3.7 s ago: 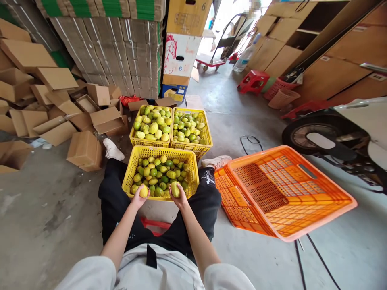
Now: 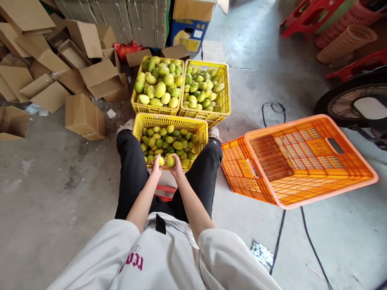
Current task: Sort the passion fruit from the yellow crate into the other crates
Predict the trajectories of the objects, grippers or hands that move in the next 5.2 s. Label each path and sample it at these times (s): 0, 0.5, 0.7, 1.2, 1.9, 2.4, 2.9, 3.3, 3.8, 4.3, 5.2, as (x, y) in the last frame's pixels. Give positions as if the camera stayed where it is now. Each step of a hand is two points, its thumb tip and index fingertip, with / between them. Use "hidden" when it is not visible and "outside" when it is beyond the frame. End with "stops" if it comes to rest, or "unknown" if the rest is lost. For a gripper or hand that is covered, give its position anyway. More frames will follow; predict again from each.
small yellow fruit: (161, 161) (159, 160) (162, 160) (160, 160) (161, 153) (163, 123) (164, 126) (164, 134) (159, 160) (156, 157) (159, 152)
large yellow-green fruit: (171, 161) (172, 160) (175, 159) (173, 160) (175, 154) (194, 127) (181, 130) (185, 139) (182, 152) (184, 154) (182, 147)
left hand: (161, 152)/(159, 157) (155, 156)/(159, 153) (159, 154)/(161, 154) (158, 152)/(161, 153) (163, 147)/(163, 148) (162, 116)/(164, 115) (164, 118)/(168, 121) (165, 130)/(165, 131) (156, 154)/(160, 154) (158, 149)/(159, 151) (159, 143)/(161, 145)
right hand: (172, 153)/(172, 155) (177, 155)/(173, 154) (179, 154)/(176, 155) (177, 152)/(173, 152) (175, 151)/(173, 149) (198, 118)/(191, 118) (186, 125)/(182, 124) (185, 131)/(182, 131) (186, 147)/(181, 146) (186, 146)/(180, 147) (187, 141)/(182, 139)

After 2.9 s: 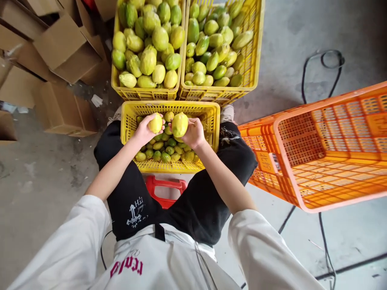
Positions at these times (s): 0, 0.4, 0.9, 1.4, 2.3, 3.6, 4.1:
small yellow fruit: (155, 123) (157, 135) (153, 168) (149, 167) (152, 160) (149, 172) (152, 174)
large yellow-green fruit: (180, 125) (185, 138) (181, 158) (183, 159) (181, 152) (189, 161) (190, 162)
left hand: (155, 112)/(160, 116) (157, 129)/(158, 130) (150, 162)/(155, 160) (150, 158)/(152, 158) (151, 149)/(153, 152) (151, 164)/(151, 164) (151, 166)/(153, 166)
right hand: (187, 117)/(181, 116) (185, 127)/(181, 127) (187, 151)/(180, 150) (187, 150)/(179, 150) (186, 145)/(180, 142) (196, 157)/(191, 153) (196, 157)/(189, 154)

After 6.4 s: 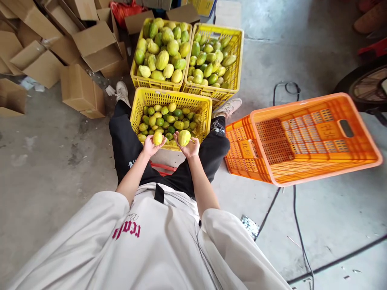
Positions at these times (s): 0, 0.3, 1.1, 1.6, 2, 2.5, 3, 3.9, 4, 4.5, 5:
large yellow-green fruit: (184, 138) (185, 141) (175, 144) (183, 139) (186, 139) (183, 138) (183, 140) (182, 139) (181, 137) (183, 138) (179, 138)
right hand: (190, 135)/(184, 130) (186, 134)/(184, 132) (175, 137)/(172, 136) (189, 133)/(184, 132) (190, 131)/(185, 132) (189, 135)/(185, 131) (184, 134)/(182, 133) (187, 133)/(181, 132) (187, 133)/(181, 131) (185, 133)/(182, 132) (183, 132)/(179, 130)

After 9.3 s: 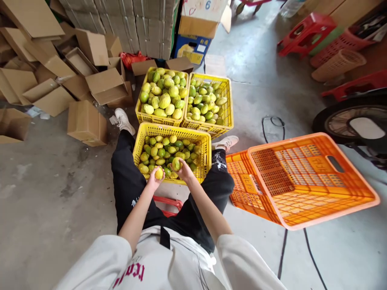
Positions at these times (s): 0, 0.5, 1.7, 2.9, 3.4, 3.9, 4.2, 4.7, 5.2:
large yellow-green fruit: (177, 164) hidden hidden (177, 98) (177, 98) (177, 98) (177, 98) (177, 98) hidden

